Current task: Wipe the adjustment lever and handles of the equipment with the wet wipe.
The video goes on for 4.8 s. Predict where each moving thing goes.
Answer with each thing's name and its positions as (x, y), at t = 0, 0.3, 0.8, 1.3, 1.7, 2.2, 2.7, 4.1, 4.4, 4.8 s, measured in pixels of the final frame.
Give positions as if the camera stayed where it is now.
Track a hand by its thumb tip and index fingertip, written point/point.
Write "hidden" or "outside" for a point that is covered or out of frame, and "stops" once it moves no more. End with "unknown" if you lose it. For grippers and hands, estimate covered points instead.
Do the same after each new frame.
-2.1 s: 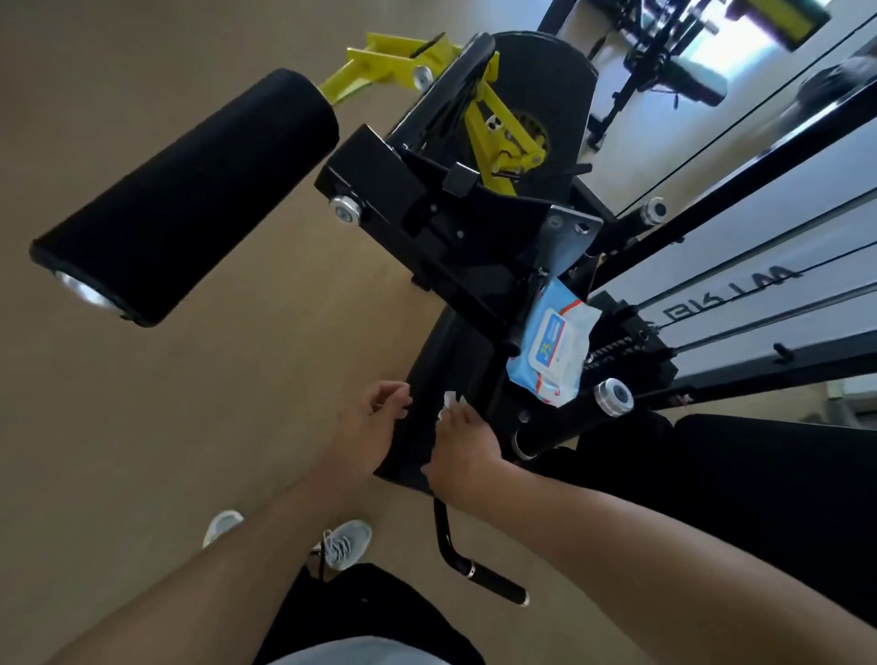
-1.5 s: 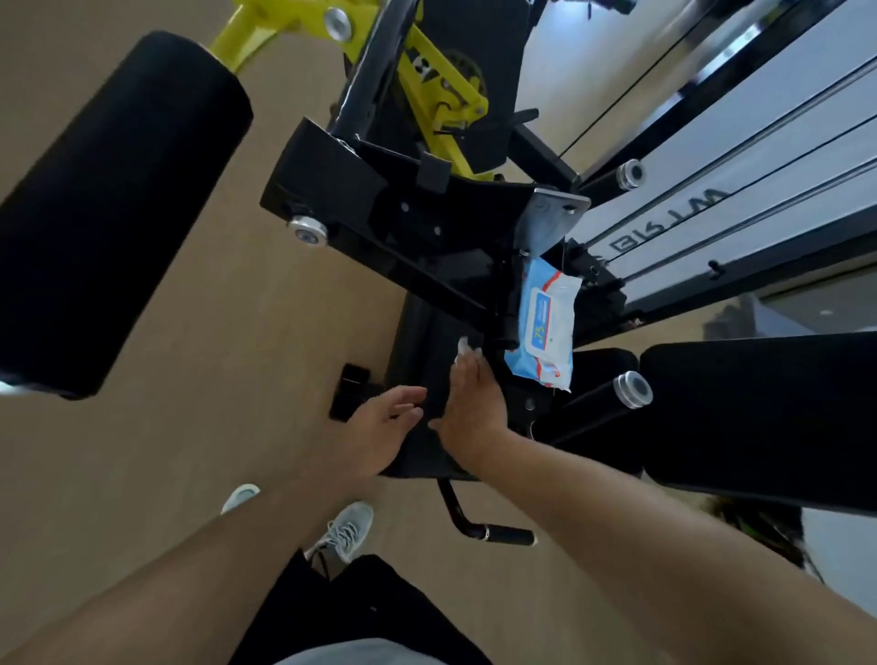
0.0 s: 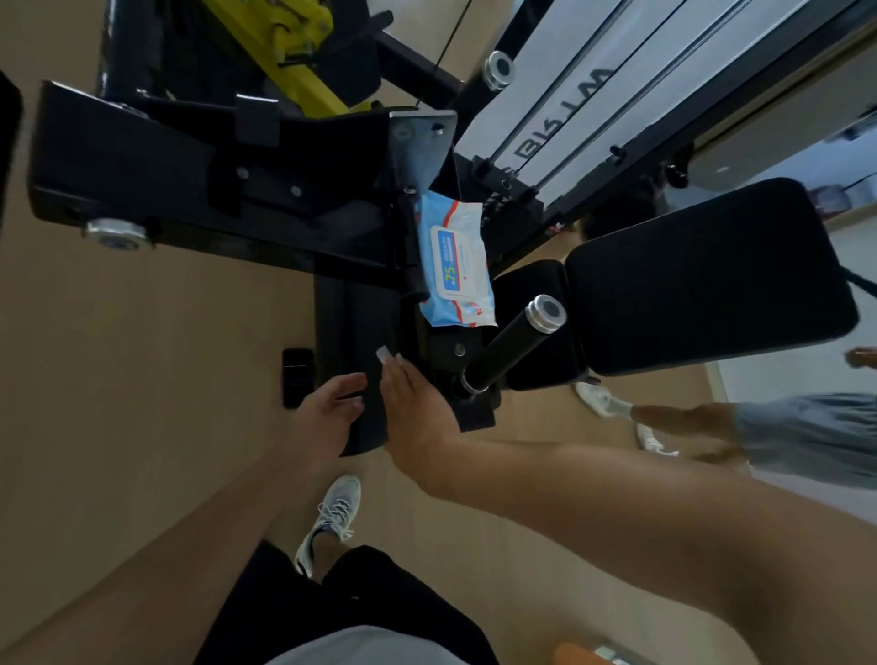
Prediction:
white wet wipe: (385, 357) (379, 316) (378, 297) (379, 296) (387, 416) (391, 421) (498, 48) (367, 218) (363, 191) (364, 184)
left hand: (352, 410)/(363, 385) (340, 394)/(357, 355) (333, 393)/(343, 355) (342, 396)/(352, 354) (359, 417)/(376, 380) (352, 261)/(381, 289) outside (331, 130)/(340, 127) (321, 131)/(333, 133) (320, 137)/(329, 139)
right hand: (386, 421)/(377, 361) (373, 382)/(377, 320) (377, 360)/(381, 301) (375, 361)/(380, 304) (420, 455)/(422, 460) (363, 366)/(377, 370) (496, 15)/(499, 16) (390, 212)/(398, 220) (375, 193)/(377, 197) (377, 180)/(378, 190)

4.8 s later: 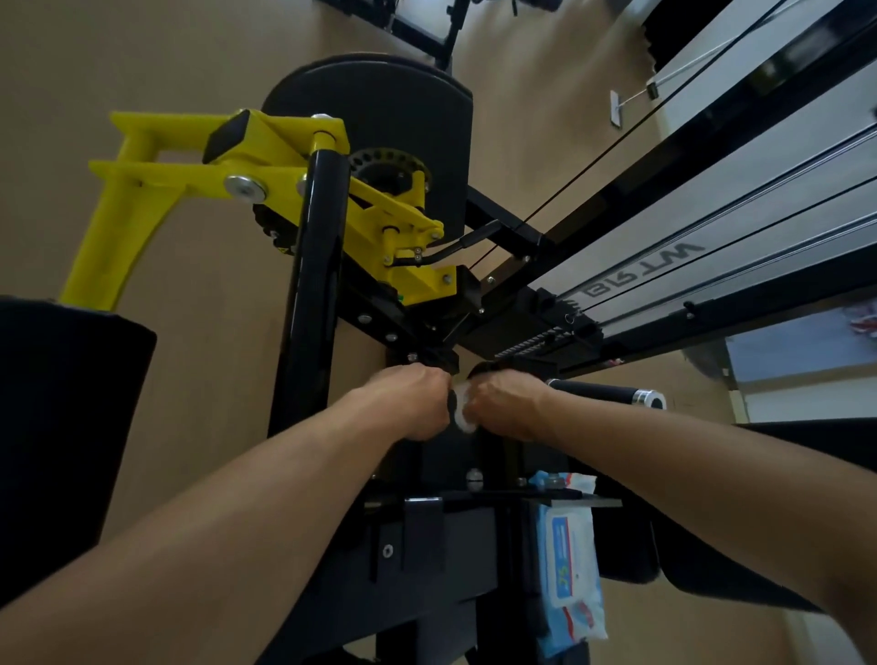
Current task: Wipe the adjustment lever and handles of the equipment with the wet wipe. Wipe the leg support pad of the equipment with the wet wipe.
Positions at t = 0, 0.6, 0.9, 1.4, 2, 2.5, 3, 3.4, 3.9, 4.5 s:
white wet wipe: (463, 409) (465, 455) (469, 407) (469, 415) (471, 441) (466, 463) (470, 469) (501, 383) outside outside
left hand: (439, 405)/(442, 389) (429, 401)/(443, 379) (430, 403)/(442, 378) (430, 404)/(441, 382) (436, 406)/(443, 383) (438, 405)/(443, 385) (436, 416)/(446, 395) (519, 312)/(522, 326) outside outside
right hand: (479, 412)/(475, 412) (487, 466)/(492, 466) (469, 395)/(471, 391) (476, 390)/(476, 389) (476, 422)/(480, 417) (483, 464)/(489, 463) (477, 465)/(477, 467) (501, 328)/(502, 353) outside outside

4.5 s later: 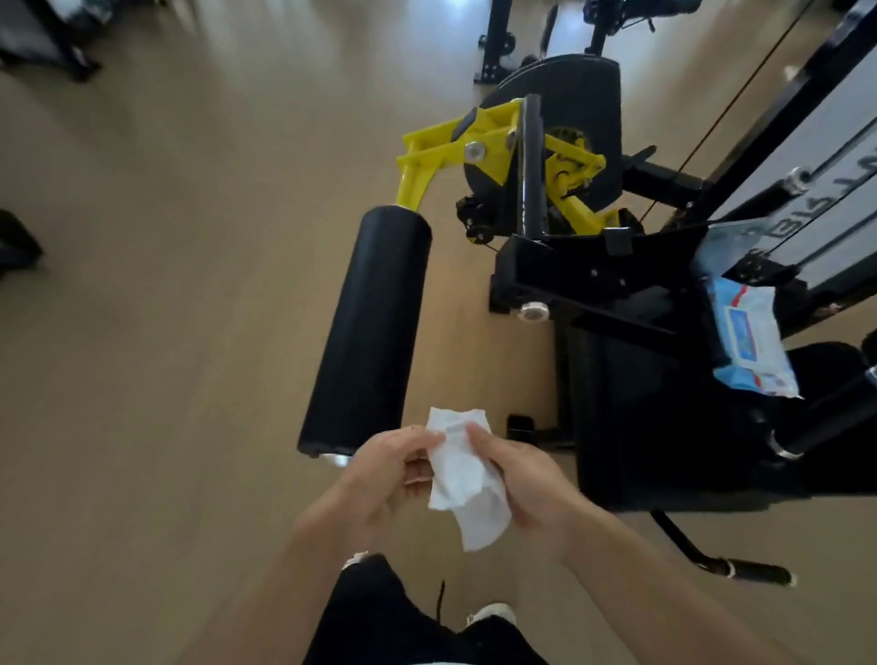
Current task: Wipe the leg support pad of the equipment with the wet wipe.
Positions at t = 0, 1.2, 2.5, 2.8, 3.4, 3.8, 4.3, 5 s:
white wet wipe: (466, 476) (370, 304) (366, 309) (368, 310) (373, 306) (373, 297) (370, 276) (383, 249)
left hand: (438, 438)/(456, 444) (363, 420)/(322, 355) (365, 419)/(317, 354) (365, 308)/(333, 294) (356, 287)/(372, 299) (355, 289)/(365, 292) (324, 277)/(332, 275) (335, 273)/(348, 275)
right hand: (468, 428)/(453, 448) (346, 315)/(362, 285) (383, 293)/(393, 267) (379, 315)/(388, 306) (389, 311)/(399, 286) (376, 278)/(374, 290) (337, 310)/(361, 279) (368, 259)/(385, 239)

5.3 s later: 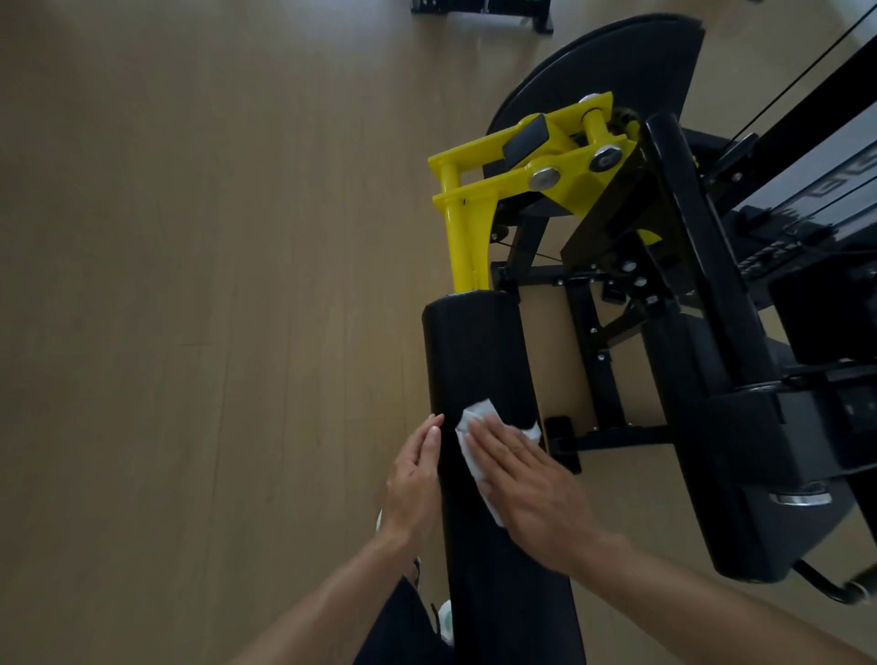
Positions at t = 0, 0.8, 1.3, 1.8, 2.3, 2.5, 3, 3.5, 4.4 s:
white wet wipe: (486, 441) (450, 323) (495, 607) (493, 634) (502, 646) (484, 542) (451, 333) (466, 383) (482, 461)
left hand: (434, 428)/(443, 412) (443, 491)/(458, 487) (446, 557)/(474, 574) (451, 633)/(480, 628) (447, 646)/(454, 620) (443, 627)/(461, 607) (475, 608)/(441, 564) (520, 581)/(447, 508) (488, 555)/(445, 494)
right hand: (488, 476)/(476, 431) (451, 340)/(431, 307) outside/(470, 653) outside outside (496, 569)/(458, 554) (448, 341)/(431, 316) (466, 399)/(444, 374) (487, 491)/(465, 447)

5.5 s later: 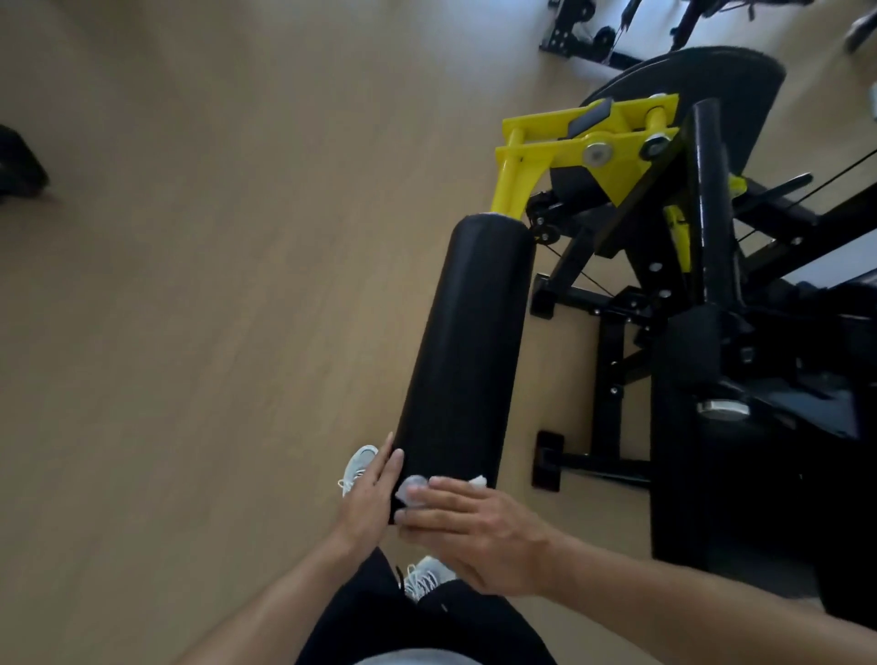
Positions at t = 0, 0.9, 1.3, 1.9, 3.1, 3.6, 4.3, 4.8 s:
white wet wipe: (429, 491) (457, 433) (462, 328) (468, 275) (457, 327) (484, 232) (421, 472) (451, 350)
left hand: (397, 453)/(395, 432) (423, 499)/(394, 469) (429, 503)/(397, 465) (434, 505)/(405, 390) (457, 512)/(413, 383) (460, 507)/(411, 382) (401, 532)/(404, 411) (410, 532)/(406, 410)
right hand: (432, 542)/(402, 528) (452, 474)/(439, 450) (461, 351)/(449, 330) (474, 288)/(459, 272) (460, 343)/(448, 322) (476, 248)/(469, 232) (412, 522)/(397, 486) (457, 379)/(443, 349)

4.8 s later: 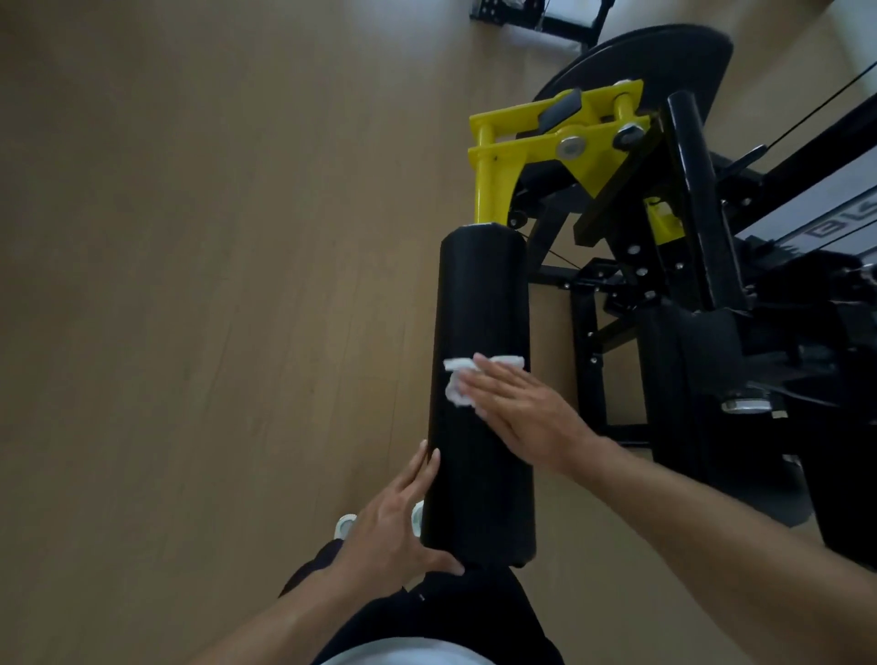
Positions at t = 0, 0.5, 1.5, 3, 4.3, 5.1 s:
white wet wipe: (471, 377) (480, 271) (485, 224) (456, 296) (461, 466) (450, 477)
left hand: (470, 572)/(437, 445) (516, 565)/(473, 446) (482, 559)/(424, 440) (517, 552)/(419, 429) (433, 453)/(445, 452) (433, 449)/(457, 456)
right hand: (483, 406)/(463, 377) (468, 302)/(463, 270) (465, 252)/(471, 224) (443, 332)/(438, 301) (484, 438)/(491, 407) (453, 473)/(485, 416)

